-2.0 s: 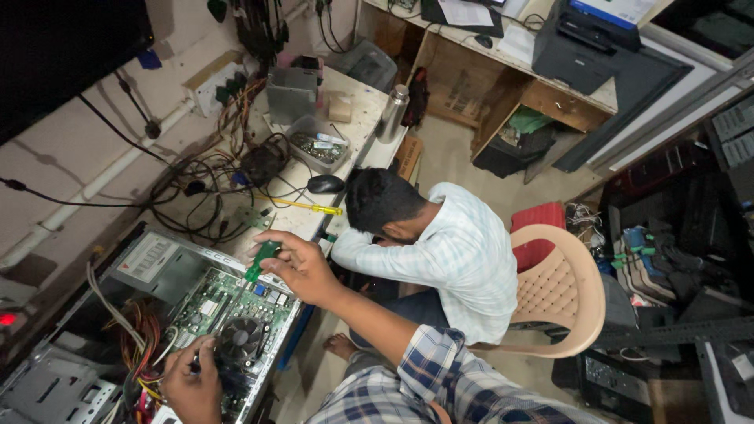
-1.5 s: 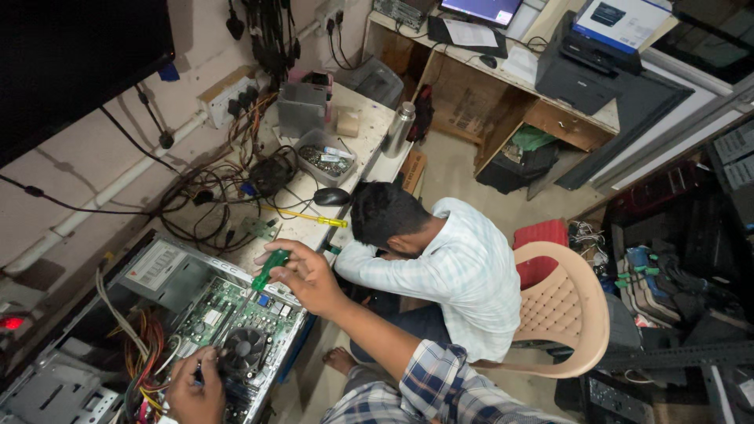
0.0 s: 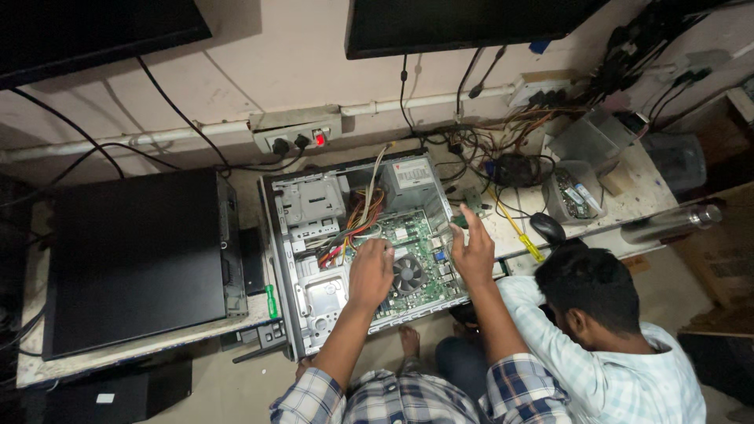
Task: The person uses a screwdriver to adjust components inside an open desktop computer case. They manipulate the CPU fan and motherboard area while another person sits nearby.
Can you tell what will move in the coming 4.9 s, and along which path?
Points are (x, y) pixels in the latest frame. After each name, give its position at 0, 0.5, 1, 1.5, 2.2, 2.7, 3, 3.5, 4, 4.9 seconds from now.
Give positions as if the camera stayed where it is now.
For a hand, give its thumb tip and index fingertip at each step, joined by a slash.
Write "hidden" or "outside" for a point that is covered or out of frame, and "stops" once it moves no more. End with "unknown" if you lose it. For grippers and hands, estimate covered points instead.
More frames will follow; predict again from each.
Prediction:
right hand: (454, 224)/(463, 205) (453, 225)/(459, 206) (451, 223)/(457, 205) (452, 222)/(457, 205) (445, 218)/(445, 203) (448, 218)/(453, 202) (447, 217)/(452, 202) (443, 214)/(446, 197) (445, 212)/(447, 196) (448, 214)/(454, 200)

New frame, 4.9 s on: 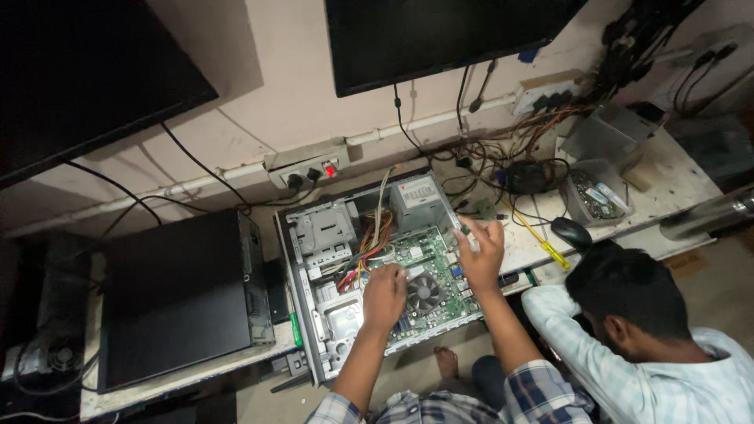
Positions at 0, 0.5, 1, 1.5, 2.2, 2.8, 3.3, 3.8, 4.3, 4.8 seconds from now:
large green-handled screwdriver: (461, 231) (464, 225) (459, 235) (453, 227) (462, 229) (557, 228) (558, 222) (570, 217) (475, 239) (444, 247)
left hand: (403, 272)/(400, 273) (395, 264)/(389, 268) (395, 265)/(392, 270) (392, 265)/(388, 273) (398, 274)/(391, 278) (392, 287)/(386, 286) (388, 287)/(383, 288) (389, 285)/(384, 282) (393, 283)/(387, 266) (384, 282)/(384, 277)
right hand: (458, 231)/(461, 215) (461, 228)/(461, 211) (452, 230)/(452, 217) (456, 231)/(455, 212) (466, 231)/(467, 219) (573, 232)/(588, 225) (572, 228)/(585, 218) (596, 217)/(618, 210) (513, 229)/(526, 213) (474, 234)/(484, 217)

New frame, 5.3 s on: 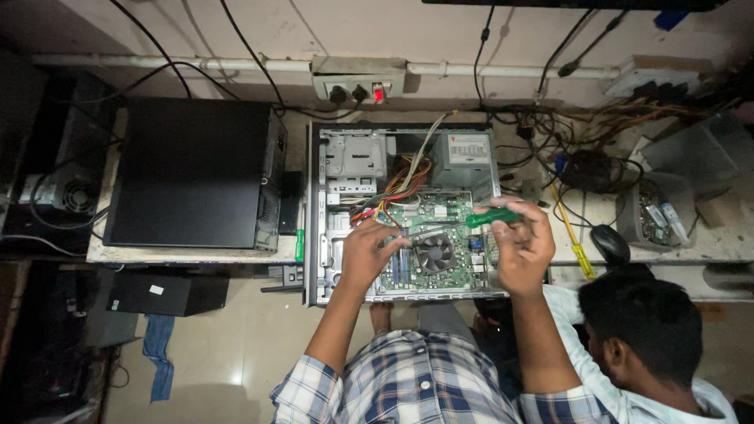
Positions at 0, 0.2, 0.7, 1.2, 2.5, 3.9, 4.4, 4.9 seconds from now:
large green-handled screwdriver: (468, 223) (462, 221) (461, 220) (439, 209) (380, 213) (379, 216) (383, 215) (375, 219)
left hand: (410, 243)/(399, 234) (408, 243)/(397, 234) (404, 240)/(398, 235) (392, 227)/(374, 208) (362, 226)/(368, 212) (364, 229)/(373, 216) (363, 228)/(369, 213) (379, 230)/(374, 217)
right hand: (495, 223)/(508, 206) (490, 223)/(503, 206) (492, 219)/(501, 200) (456, 207)/(466, 187) (377, 219)/(376, 196) (379, 220)/(372, 200) (381, 217)/(379, 196) (381, 219)/(373, 197)

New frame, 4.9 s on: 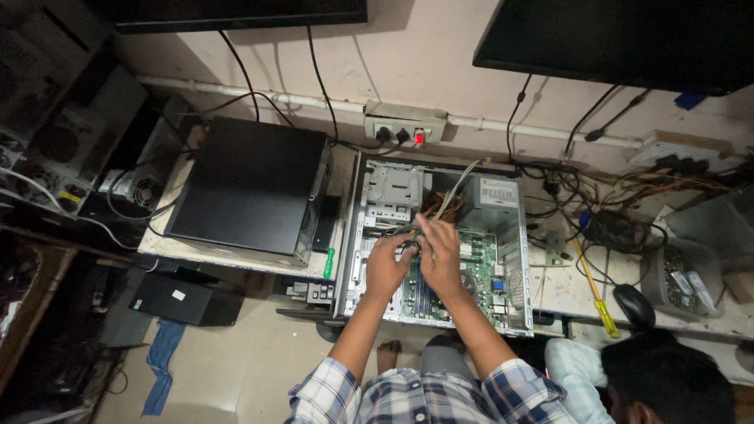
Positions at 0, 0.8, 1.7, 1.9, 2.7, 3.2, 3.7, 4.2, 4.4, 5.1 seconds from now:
large green-handled screwdriver: (416, 236) (412, 239) (410, 241) (409, 240) (418, 236) (420, 233) (422, 228) (501, 232) (619, 258) (597, 275)
left hand: (413, 250)/(410, 237) (412, 253)/(411, 237) (404, 256)/(408, 236) (406, 253)/(409, 239) (409, 248)/(407, 230) (394, 244)/(398, 226) (400, 242)/(400, 232) (401, 242)/(402, 235) (405, 240)/(405, 234) (405, 244)/(403, 241)
right hand: (420, 237)/(417, 215) (413, 244)/(413, 226) (411, 248)/(408, 229) (410, 246)/(407, 229) (421, 239)/(418, 222) (419, 237)/(418, 222) (419, 231)/(422, 214) (515, 234)/(543, 219) (644, 269)/(694, 273) (615, 275)/(643, 275)

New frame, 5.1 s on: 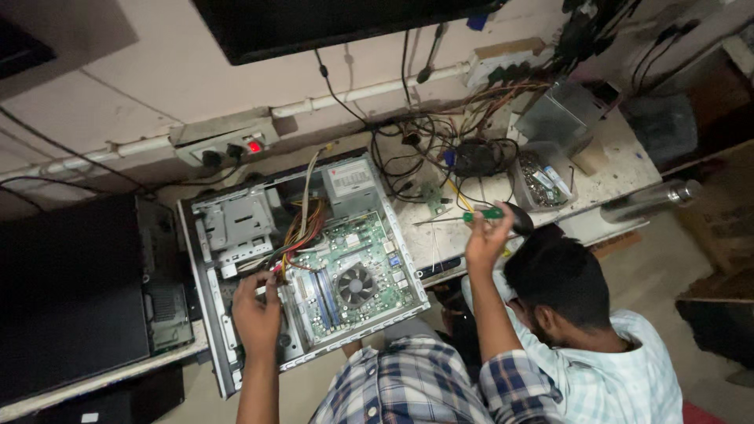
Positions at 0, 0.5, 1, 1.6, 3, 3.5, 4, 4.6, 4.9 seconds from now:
large green-handled screwdriver: (463, 218) (452, 209) (445, 217) (457, 206) (368, 249) (364, 247) (376, 248) (370, 247) (368, 263)
bundle of multicolored power cables: (300, 232) (298, 227) (297, 227) (290, 233) (285, 235) stops
left hand: (271, 281)/(269, 278) (275, 277)/(272, 273) (277, 273)/(275, 269) (302, 290)/(299, 276) (310, 296)/(308, 292) (303, 296)/(304, 290) (305, 293)/(302, 283) (306, 289)/(302, 281) (272, 287)/(260, 255)
right hand: (476, 212)/(496, 201) (463, 201)/(474, 186) (455, 206)/(463, 188) (483, 192)/(500, 169) (388, 233)/(399, 207) (377, 239)/(400, 202) (392, 238)/(416, 207) (387, 236)/(413, 206) (379, 263)/(401, 236)

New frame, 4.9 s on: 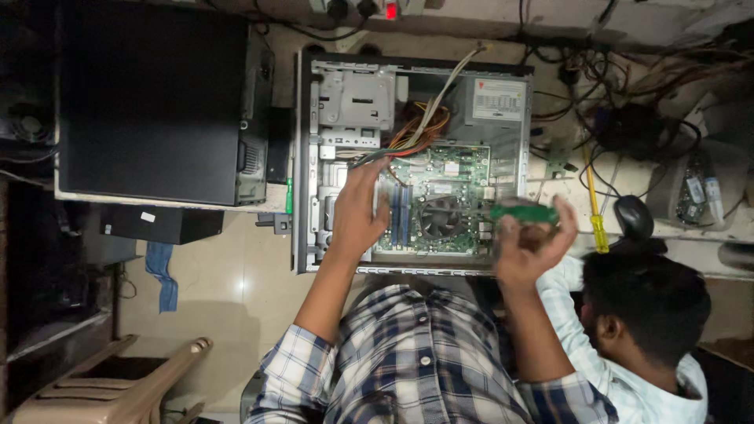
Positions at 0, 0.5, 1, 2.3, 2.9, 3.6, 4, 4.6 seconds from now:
large green-handled screwdriver: (495, 212) (402, 257) (396, 256) (394, 259) (393, 253) (390, 261) stops
left hand: (383, 195)/(385, 157) (373, 178)/(368, 158) (376, 179)/(372, 162) (376, 177)/(373, 165) (370, 179)/(369, 168) stops
right hand: (505, 217)/(553, 199) (405, 265)/(413, 256) (398, 265)/(406, 252) (386, 264)/(383, 252) (393, 265)/(379, 247) (394, 269)/(380, 247) (398, 279)/(371, 260) (399, 279)/(376, 267)

